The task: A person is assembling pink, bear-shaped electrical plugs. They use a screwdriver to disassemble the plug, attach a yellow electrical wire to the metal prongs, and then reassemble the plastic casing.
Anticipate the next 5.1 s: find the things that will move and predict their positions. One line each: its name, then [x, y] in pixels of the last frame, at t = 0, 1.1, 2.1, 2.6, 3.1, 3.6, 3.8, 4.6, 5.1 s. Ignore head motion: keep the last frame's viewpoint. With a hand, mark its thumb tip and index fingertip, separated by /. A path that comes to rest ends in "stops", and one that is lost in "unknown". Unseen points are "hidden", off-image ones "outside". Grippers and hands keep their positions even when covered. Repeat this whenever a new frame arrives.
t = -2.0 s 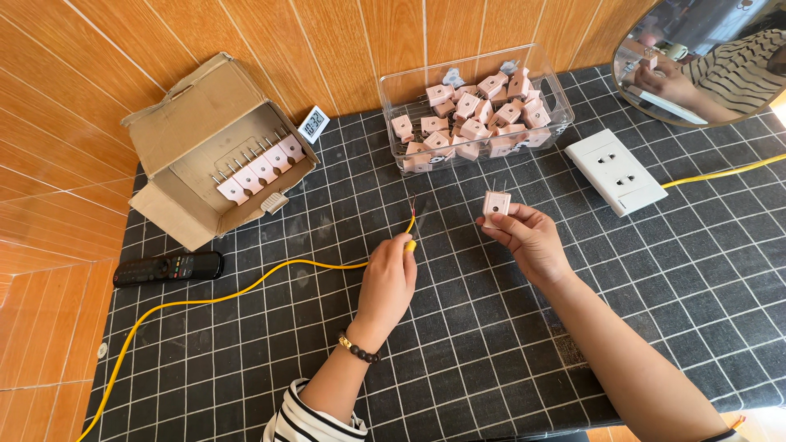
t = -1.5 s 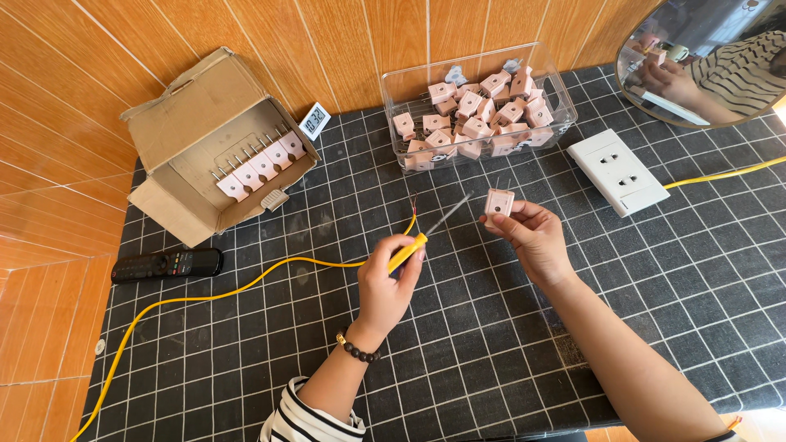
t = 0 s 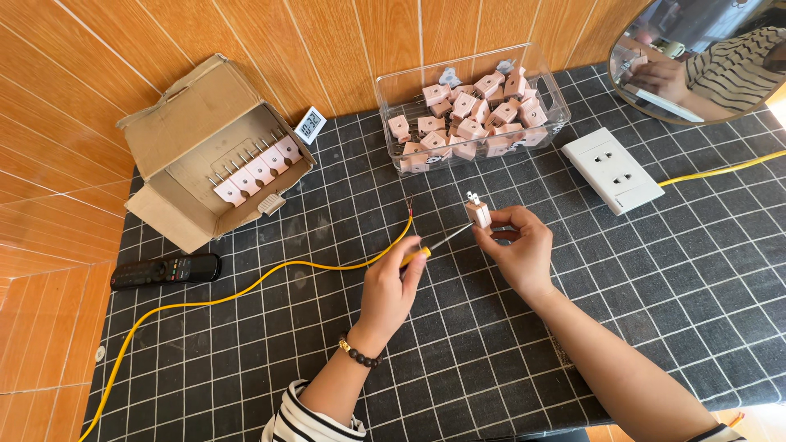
pink plug: [478, 212] [481, 212] [482, 216] [475, 222] [472, 221] [467, 231] [472, 219] [466, 222] [430, 264]
yellow-handled screwdriver: [429, 250] [431, 246] [428, 255] [432, 270] [434, 261] [434, 261] [437, 259] [438, 255] [414, 273]
left hand: [421, 254]/[420, 240] [422, 258]/[430, 251] [408, 246]/[435, 246] [427, 258]/[451, 261] [433, 266]/[443, 256] [428, 276]/[434, 255] [440, 266]/[454, 253] [434, 267]/[441, 247] [438, 273]/[438, 248]
right hand: [472, 229]/[490, 216] [474, 229]/[490, 220] [481, 229]/[491, 216] [478, 232]/[482, 222] [474, 237]/[480, 219] [471, 248]/[474, 232] [471, 235]/[478, 216] [471, 239]/[477, 226] [437, 283]/[438, 259]

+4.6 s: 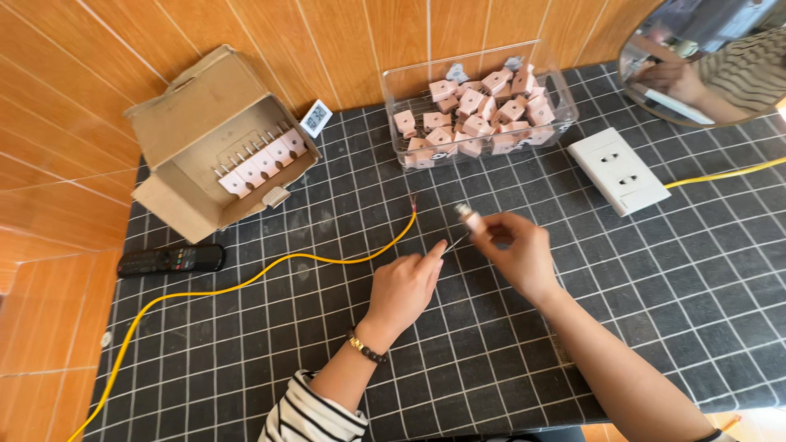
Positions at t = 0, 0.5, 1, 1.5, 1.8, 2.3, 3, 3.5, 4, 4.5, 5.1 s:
pink plug: [472, 220] [435, 261] hidden hidden hidden [221, 197] stops
yellow-handled screwdriver: [442, 252] [417, 269] [417, 269] [417, 269] [417, 269] [417, 269] [417, 269] [417, 269] [417, 269] [416, 250] [415, 223]
pink plug body: [405, 122] [405, 122] [405, 122] [405, 122] [405, 122] [410, 121] [422, 78] [452, 51] [466, 87] [488, 260] [508, 219]
left hand: [438, 264]/[445, 244] [442, 270]/[443, 245] [233, 192]/[223, 180] [214, 181]/[215, 187] [225, 177]/[222, 177] [400, 120]/[403, 114] [431, 98]/[422, 67] [459, 66]/[455, 29] [481, 123]/[463, 79] [481, 280]/[480, 246] [422, 232]/[413, 220]
right hand: [475, 237]/[481, 224] [440, 280]/[442, 256] [443, 271]/[441, 250] [443, 270]/[439, 256] [443, 268]/[438, 257] [449, 271]/[442, 264] [449, 269]/[444, 255] [370, 254]/[364, 252] [391, 439]/[356, 424] [492, 235]/[468, 235] [518, 213]/[495, 208]

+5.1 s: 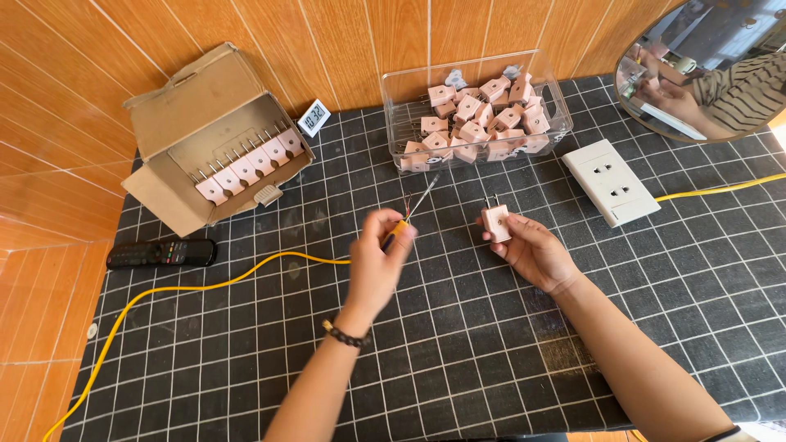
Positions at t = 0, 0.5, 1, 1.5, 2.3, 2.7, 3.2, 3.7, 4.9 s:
yellow-handled screwdriver: [403, 223] [428, 245] [437, 255] [437, 255] [436, 257] [439, 261] [432, 252] stops
pink plug body: [496, 223] [510, 219] [492, 232] [505, 241] [511, 228] [504, 231] [495, 227] [500, 230] [492, 229]
left hand: [410, 232]/[401, 220] [426, 255]/[429, 242] [435, 264]/[439, 251] [435, 263]/[436, 251] [432, 264]/[437, 253] [437, 269]/[438, 257] [426, 260]/[432, 244] [429, 264]/[437, 244] [425, 252]/[429, 243]
right hand: [506, 217]/[484, 212] [515, 217]/[500, 207] [503, 231]/[484, 216] [487, 249]/[503, 230] [529, 214]/[488, 216] [522, 221]/[482, 216] [500, 232]/[484, 219] [500, 243]/[495, 216] [493, 238]/[484, 219]

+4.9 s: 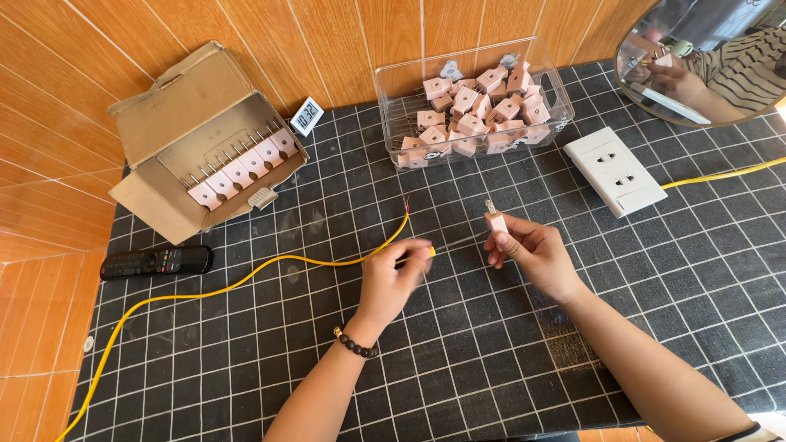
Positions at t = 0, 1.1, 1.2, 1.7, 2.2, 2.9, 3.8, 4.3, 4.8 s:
pink plug body: [496, 225] [495, 222] [497, 220] [496, 220] [495, 221] [496, 220] [506, 218] [541, 204] [540, 204]
left hand: [428, 250]/[432, 241] [423, 250]/[432, 249] [428, 253]/[432, 238] [425, 251]/[431, 237] [423, 248]/[432, 247] [423, 248]/[430, 240] [414, 240]/[419, 236] stops
right hand: [497, 234]/[487, 214] [495, 230]/[487, 215] [497, 228]/[488, 214] [496, 228]/[488, 214] [496, 228]/[489, 214] [495, 229]/[489, 212] [520, 209]/[505, 202] [532, 212]/[552, 183] [503, 243]/[494, 234]

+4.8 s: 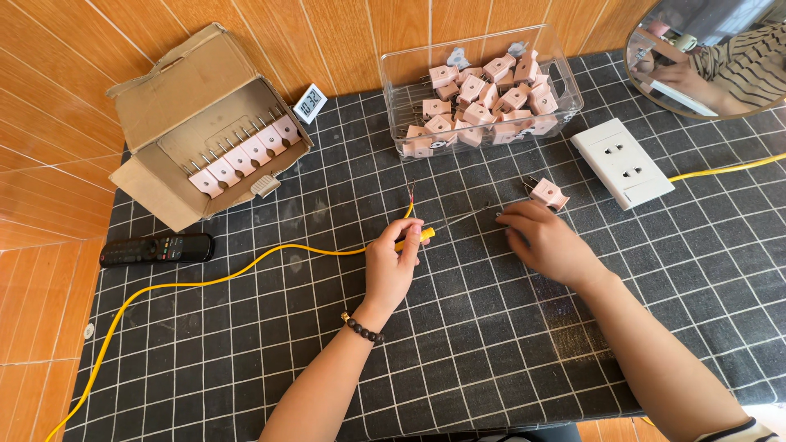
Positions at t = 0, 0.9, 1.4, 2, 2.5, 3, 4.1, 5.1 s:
yellow-handled screwdriver: [430, 232] [431, 230] [428, 230] [429, 230] [429, 229] [429, 230] [433, 232] [443, 244]
pink plug body: [549, 194] [522, 212] [486, 243] [486, 243] [497, 234] [549, 176] stops
metal plug prong: hidden hidden hidden hidden [471, 236] [471, 236] [508, 209] [515, 211]
left hand: [417, 226]/[423, 224] [415, 226]/[423, 223] [413, 224]/[422, 222] [413, 225]/[422, 223] [413, 225]/[422, 223] [413, 225]/[423, 223] [417, 227]/[427, 225] [445, 243]/[441, 232]
right hand: [510, 233]/[502, 224] [515, 225]/[526, 205] [518, 206]/[516, 209] [492, 258]/[499, 230] [511, 218]/[515, 226] [549, 190]/[559, 182] [522, 218]/[511, 206] [519, 213]/[514, 209]

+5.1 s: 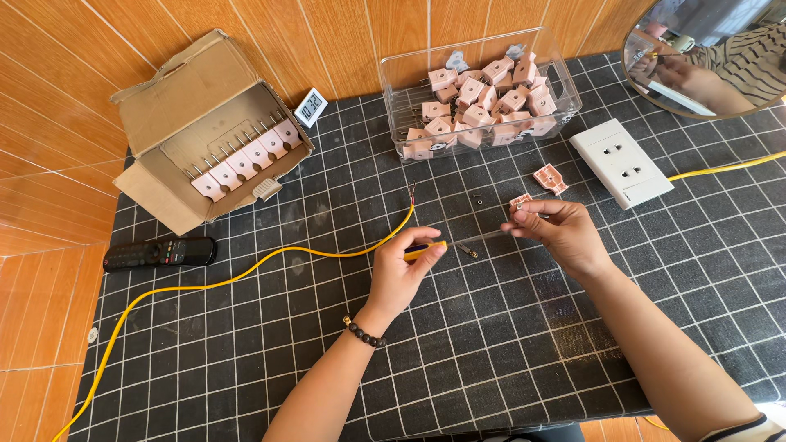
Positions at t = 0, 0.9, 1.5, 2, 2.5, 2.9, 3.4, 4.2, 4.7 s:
metal plug prong: [513, 212] [515, 217] [514, 217] [514, 218] [510, 219] [510, 218] [510, 218] [506, 221] [487, 237]
left hand: [444, 245]/[440, 234] [439, 246]/[440, 237] [442, 249]/[442, 238] [443, 251]/[447, 240] [442, 248]/[446, 234] [444, 248]/[448, 231] [438, 243]/[443, 234] [438, 242]/[440, 239] [421, 231]/[427, 232]
right hand: [517, 215]/[513, 210] [518, 216]/[511, 212] [517, 216]/[510, 215] [516, 218]/[509, 215] [511, 219]/[508, 214] [510, 218]/[507, 213] [508, 219]/[505, 215] [505, 223]/[503, 220] [494, 242]/[492, 236]

